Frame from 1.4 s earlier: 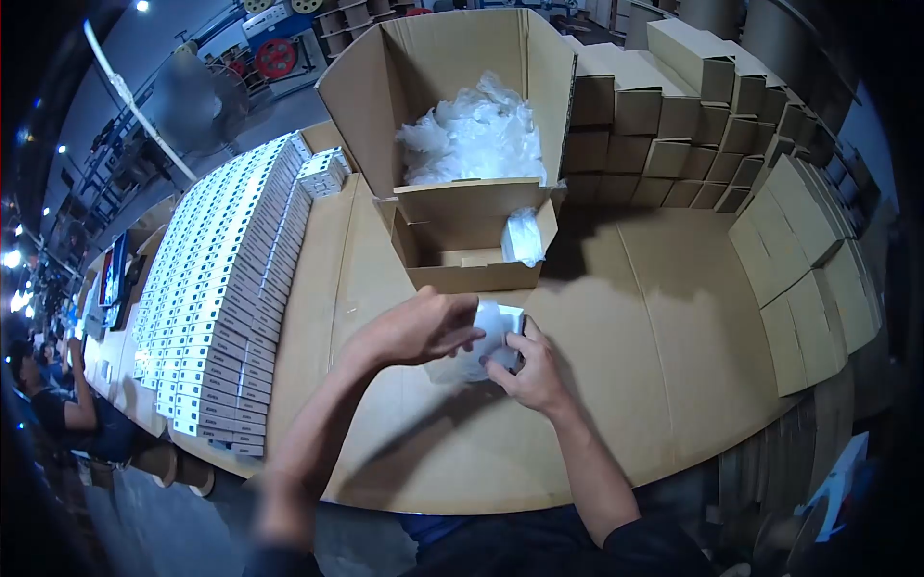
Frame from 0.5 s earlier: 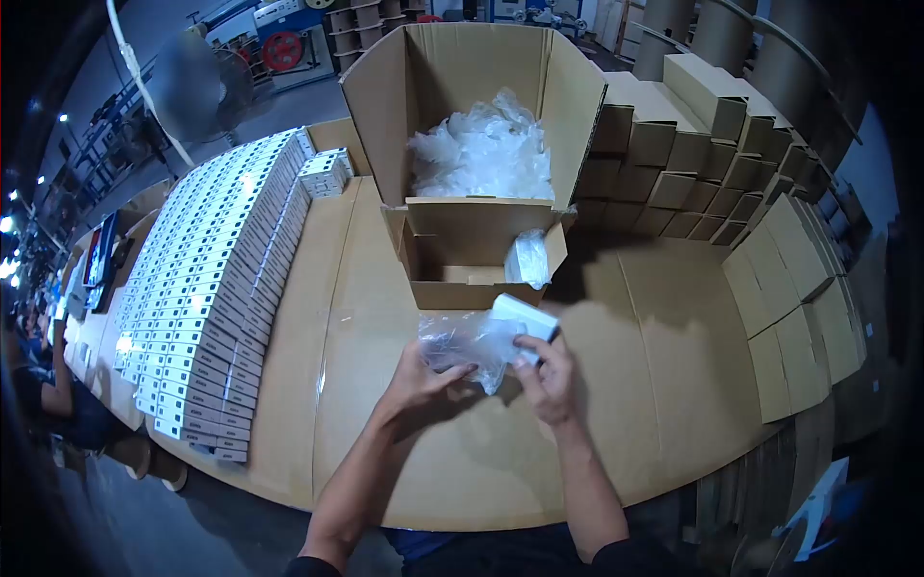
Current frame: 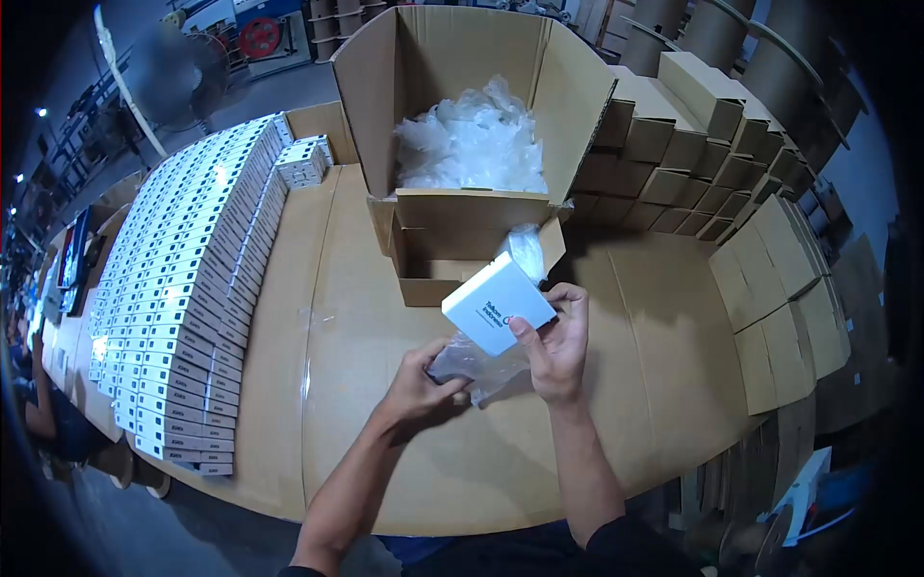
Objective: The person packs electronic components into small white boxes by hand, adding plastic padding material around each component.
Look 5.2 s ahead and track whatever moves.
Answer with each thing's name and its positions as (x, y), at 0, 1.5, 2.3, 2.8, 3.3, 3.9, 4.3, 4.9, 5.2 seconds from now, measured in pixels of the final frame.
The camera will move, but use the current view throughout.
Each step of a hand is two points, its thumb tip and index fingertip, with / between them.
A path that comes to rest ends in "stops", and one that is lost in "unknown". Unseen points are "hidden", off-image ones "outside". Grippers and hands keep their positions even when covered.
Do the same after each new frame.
small white square device with logo: (498, 304) (464, 365) (469, 370) (466, 390) (460, 395) (484, 356) (518, 239) (508, 251) (508, 255)
clear plastic bag: (478, 369) (457, 387) (468, 370) (465, 386) (455, 391) (477, 352) (519, 234) (507, 249) (508, 252)
left hand: (469, 378)/(472, 353) (429, 330)/(448, 322) (402, 348)/(438, 334) (459, 393)/(457, 377) (443, 370)/(431, 369) (414, 372)/(420, 317) (301, 213)/(295, 184) (301, 172)/(299, 156) (294, 173)/(294, 161)
right hand: (514, 320)/(545, 295) (496, 379)/(499, 361) (511, 359)/(507, 355) (486, 387)/(480, 382) (485, 411)/(482, 402) (506, 376)/(511, 363) (520, 272)/(533, 265) (514, 270)/(520, 256) (511, 277)/(517, 265)

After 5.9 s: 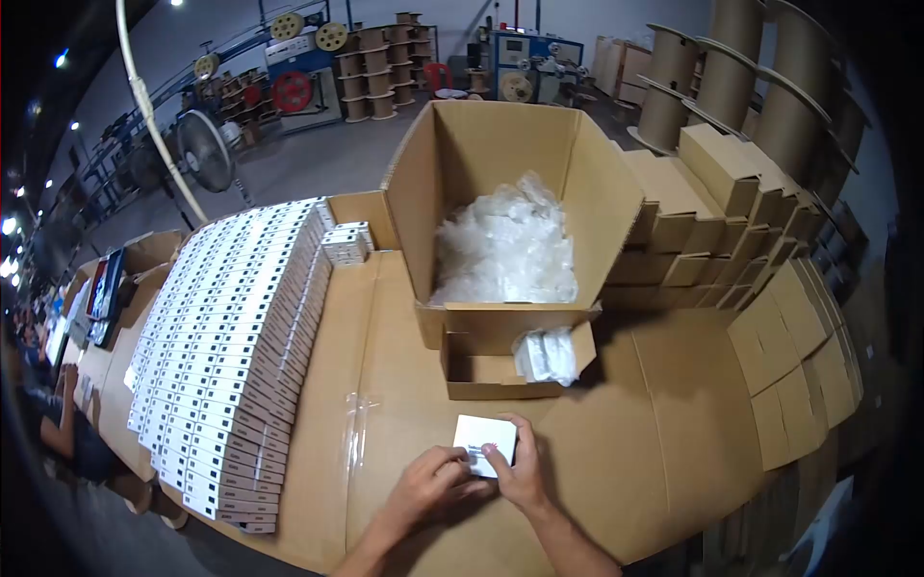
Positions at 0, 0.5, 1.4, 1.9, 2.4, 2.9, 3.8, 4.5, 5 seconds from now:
small white square device with logo: (484, 443) (499, 440) (512, 455) (506, 458) (526, 456) (526, 452) (524, 460) (529, 463) (543, 455)
clear plastic bag: hidden hidden (511, 220) (495, 365) (491, 431) (500, 431) (512, 450) (511, 447) (529, 427)
left hand: (470, 475)/(462, 467) (550, 251)/(539, 241) (519, 219)/(501, 201) (465, 342)/(466, 340) (476, 423)/(465, 431) (463, 409)/(456, 414) (491, 440)/(480, 432) (507, 403)/(497, 392) (482, 454)/(475, 438)
right hand: (484, 448)/(500, 418) (505, 457)/(508, 433) (518, 469)/(512, 454) (515, 464)/(518, 451) (515, 463)/(519, 450) (527, 444)/(525, 442) (522, 453)/(521, 452) (521, 461)/(523, 458) (538, 444)/(538, 442)

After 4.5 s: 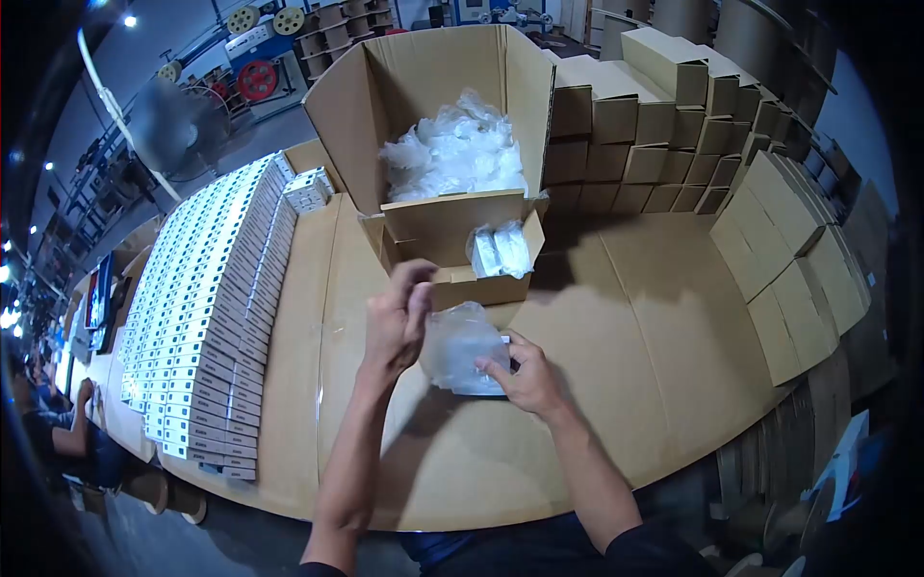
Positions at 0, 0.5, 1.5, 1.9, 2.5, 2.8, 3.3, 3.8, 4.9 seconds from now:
small white square device with logo: (485, 364) (498, 352) (489, 310) (495, 314) (463, 330) (461, 329) (461, 335) (463, 353) (484, 245)
clear plastic bag: (466, 349) (482, 324) (473, 357) (476, 358) (461, 357) (461, 350) (461, 333) (463, 348) (480, 238)
left hand: (435, 280)/(430, 276) (433, 357)/(426, 341) (462, 359)/(458, 335) (461, 356)/(461, 341) (433, 329)/(448, 329) (416, 326)/(436, 319) (415, 322)/(428, 300) (445, 350)/(440, 352) (359, 307)/(342, 275)
right hand: (479, 364)/(484, 363) (492, 341)/(496, 342) (508, 302)/(525, 286) (513, 295)/(525, 285) (500, 310)/(501, 298) (481, 331)/(487, 313) (489, 324)/(491, 313) (496, 337)/(496, 329) (495, 271)/(507, 261)

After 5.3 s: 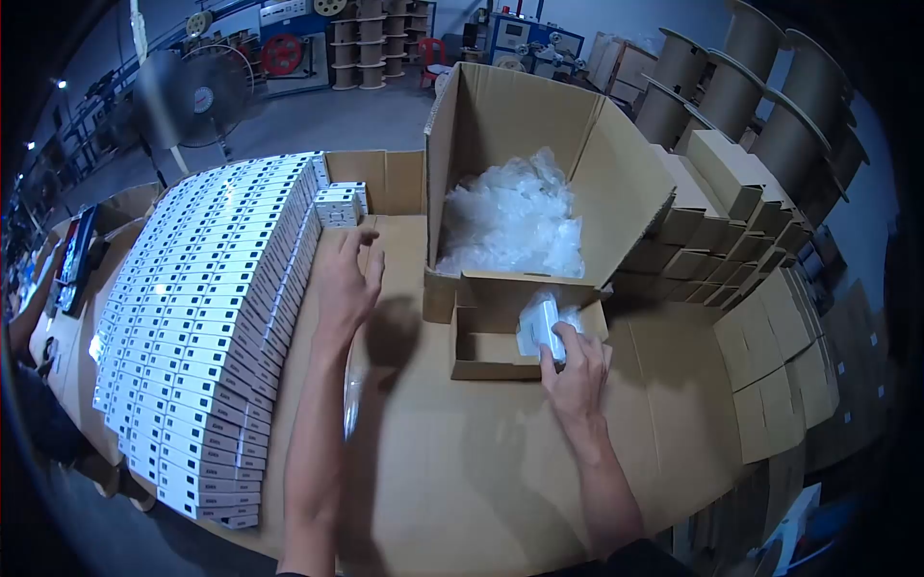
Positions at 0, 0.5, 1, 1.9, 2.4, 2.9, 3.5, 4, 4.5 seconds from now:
small white square device with logo: (336, 199) (336, 199) (335, 193) (475, 427) (520, 436) (526, 427) (521, 423) (531, 415) (541, 414)
clear plastic bag: hidden hidden hidden hidden hidden hidden (495, 247) (505, 208) (514, 290)
left hand: (378, 253)/(371, 234) (346, 226)/(342, 204) (341, 206)/(339, 201) (473, 470)/(473, 451) (545, 255)/(551, 237) (551, 223)/(519, 216) (515, 254)/(500, 247) (519, 194)/(491, 195) (511, 282)/(490, 268)
right hand: (550, 348)/(559, 330) (534, 350)/(542, 344) (540, 372)/(549, 334) (479, 435)/(489, 400) (516, 456)/(530, 424) (522, 444)/(534, 418) (519, 442)/(535, 420) (526, 439)/(525, 421) (529, 439)/(528, 428)

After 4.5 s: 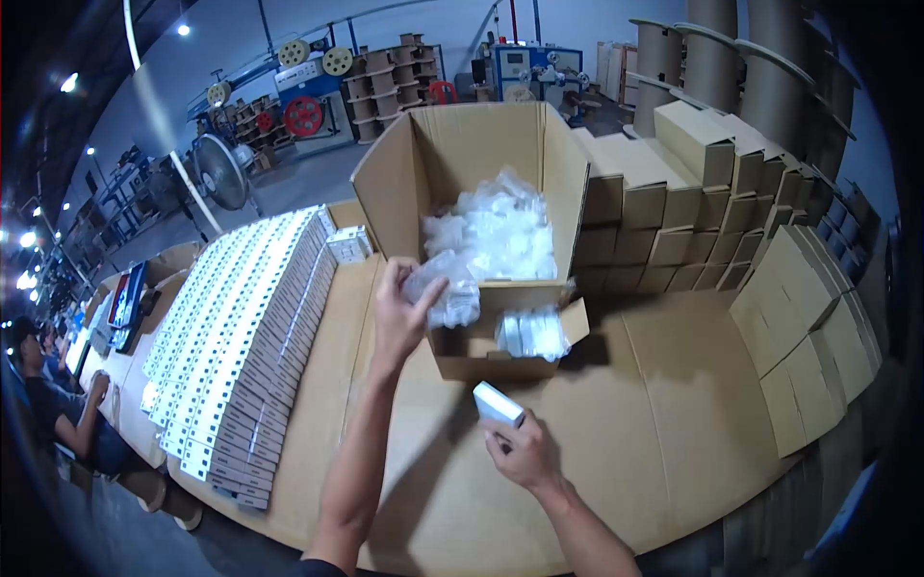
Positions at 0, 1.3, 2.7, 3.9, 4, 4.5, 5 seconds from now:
small white square device with logo: (498, 407) (536, 390) (524, 406) (515, 378) (518, 378) (516, 381) (474, 381)
clear plastic bag: (445, 290) (505, 400) (486, 388) (498, 418) (499, 421) (497, 421) (473, 418)
left hand: (440, 283)/(421, 273) (478, 412)/(478, 411) (471, 385)/(443, 352) (486, 420)/(487, 396) (487, 421)/(488, 397) (488, 422)/(486, 391) (460, 387)/(471, 386)
right hand: (490, 432)/(487, 420) (522, 406)/(521, 414) (501, 425)/(517, 424) (529, 375)/(554, 366) (532, 373)/(556, 365) (528, 370)/(547, 366) (512, 390)/(516, 374)

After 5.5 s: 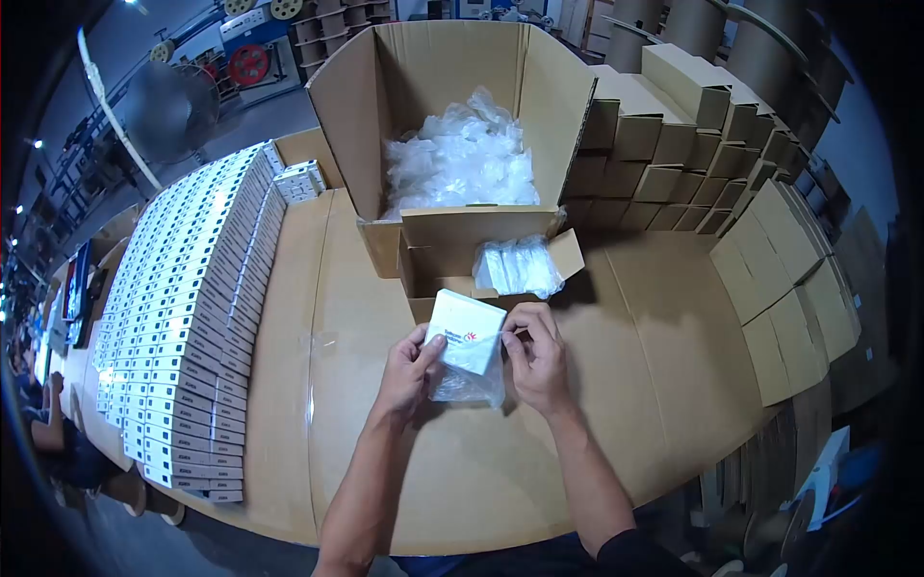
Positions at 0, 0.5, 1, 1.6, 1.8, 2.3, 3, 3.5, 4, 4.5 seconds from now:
small white square device with logo: (465, 332) (469, 325) (470, 347) (474, 369) (478, 368) (466, 374) (477, 264) (471, 254) (473, 268) (474, 281)
clear plastic bag: (466, 366) (466, 350) (470, 339) (474, 364) (481, 361) (463, 372) (480, 260) (473, 251) (472, 266) (471, 281)
small white square device with logo: hidden hidden hidden hidden hidden hidden (290, 179) (290, 179) (286, 179) (323, 316)
left hand: (440, 334)/(450, 329) (430, 330)/(431, 320) (426, 327)/(431, 323) (462, 370)/(458, 370) (460, 362)/(447, 369) (447, 354)/(434, 335) (353, 317)/(345, 277) (299, 219)/(291, 200) (293, 188)/(292, 183) (329, 341)/(315, 330)
right hand: (505, 334)/(508, 326) (485, 345)/(502, 331) (505, 339)/(508, 331) (491, 361)/(479, 357) (526, 343)/(526, 337) (492, 385)/(489, 375) (501, 300)/(513, 298) (488, 292)/(492, 287) (484, 293)/(490, 293) (405, 377)/(447, 309)

